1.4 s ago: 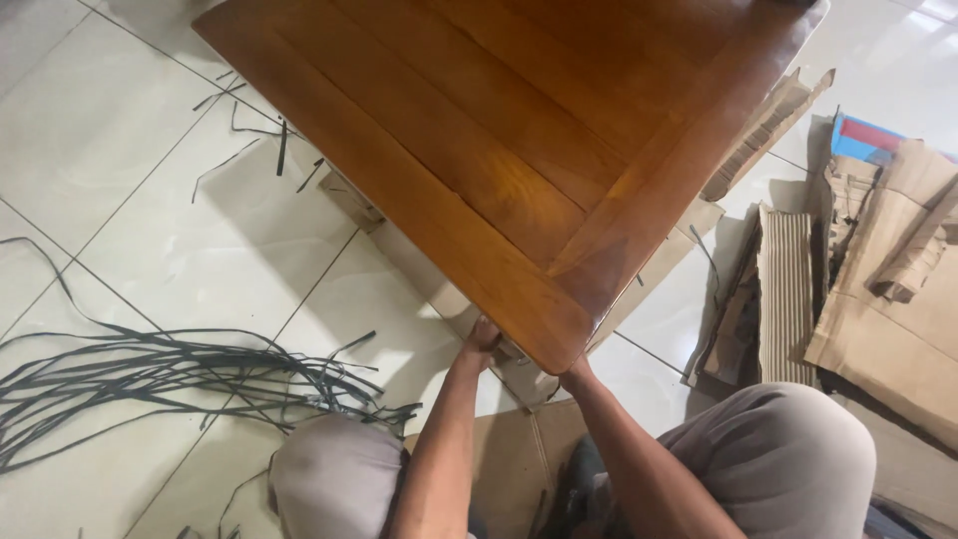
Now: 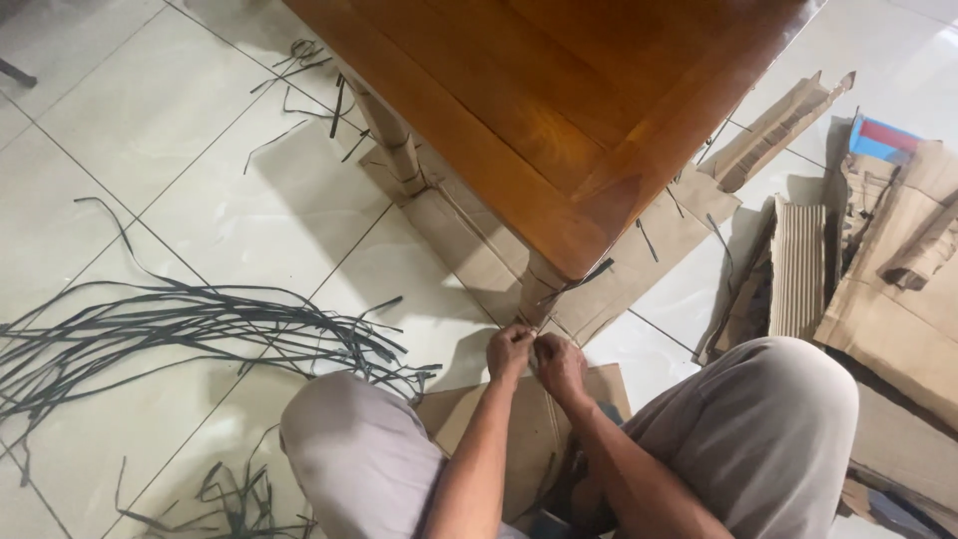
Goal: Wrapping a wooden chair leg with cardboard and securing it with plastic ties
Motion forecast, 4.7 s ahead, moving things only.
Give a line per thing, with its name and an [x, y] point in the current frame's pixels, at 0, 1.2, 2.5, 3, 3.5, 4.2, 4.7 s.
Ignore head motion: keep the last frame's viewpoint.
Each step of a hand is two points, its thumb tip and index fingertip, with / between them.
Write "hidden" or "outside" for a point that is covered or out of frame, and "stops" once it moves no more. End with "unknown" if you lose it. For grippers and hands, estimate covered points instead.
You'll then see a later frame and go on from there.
black plastic tie: [536, 332] [531, 333] [532, 328] [536, 335] [535, 333] [531, 313] [532, 310]
left hand: [532, 330]/[531, 333] [526, 354]/[532, 342] [521, 325]/[528, 332] [536, 332]/[534, 328] [535, 339]/[534, 330] [511, 312]/[507, 316] [514, 303]/[509, 304]
right hand: [538, 348]/[535, 344] [531, 337]/[532, 334] [537, 336]/[536, 338] [535, 338]/[534, 331] [541, 339]/[538, 335] [557, 328]/[558, 328] [557, 337]/[546, 330]

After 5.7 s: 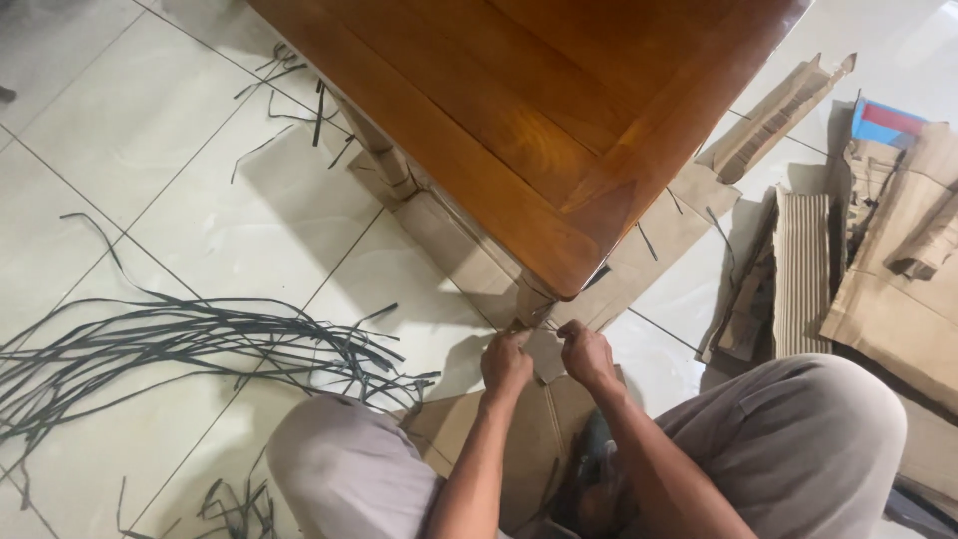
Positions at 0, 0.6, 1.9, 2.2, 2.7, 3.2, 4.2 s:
left hand: [519, 349]/[530, 336] [521, 342]/[531, 330] [532, 344]/[534, 340] [548, 343]/[546, 339] [538, 353]/[543, 347] [528, 342]/[530, 340] [519, 328]/[528, 327]
right hand: [570, 338]/[559, 337] [562, 348]/[551, 336] [563, 350]/[552, 345] [549, 355]/[547, 357] [541, 339]/[543, 332] stops

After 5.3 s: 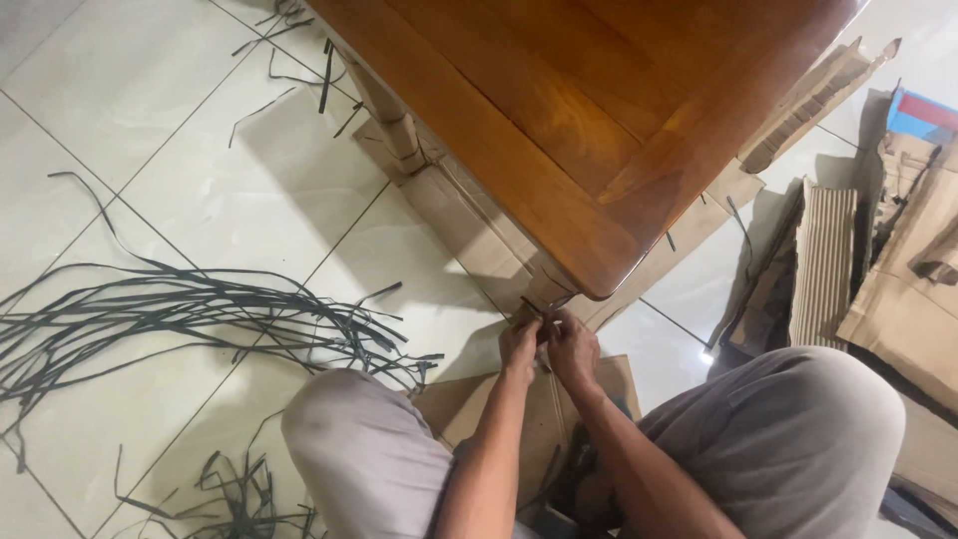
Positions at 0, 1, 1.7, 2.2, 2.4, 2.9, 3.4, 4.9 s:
left hand: [538, 317]/[539, 324] [542, 327]/[540, 321] [536, 318]/[540, 316] [531, 311]/[532, 309] [531, 309]/[533, 307] [530, 311]/[532, 314] [492, 247]/[496, 245] outside
right hand: [552, 328]/[549, 324] [553, 330]/[550, 326] [555, 328]/[555, 324] [562, 325]/[566, 319] [561, 332]/[558, 332] [562, 343]/[558, 346] [603, 294]/[611, 273] [598, 208]/[629, 167]

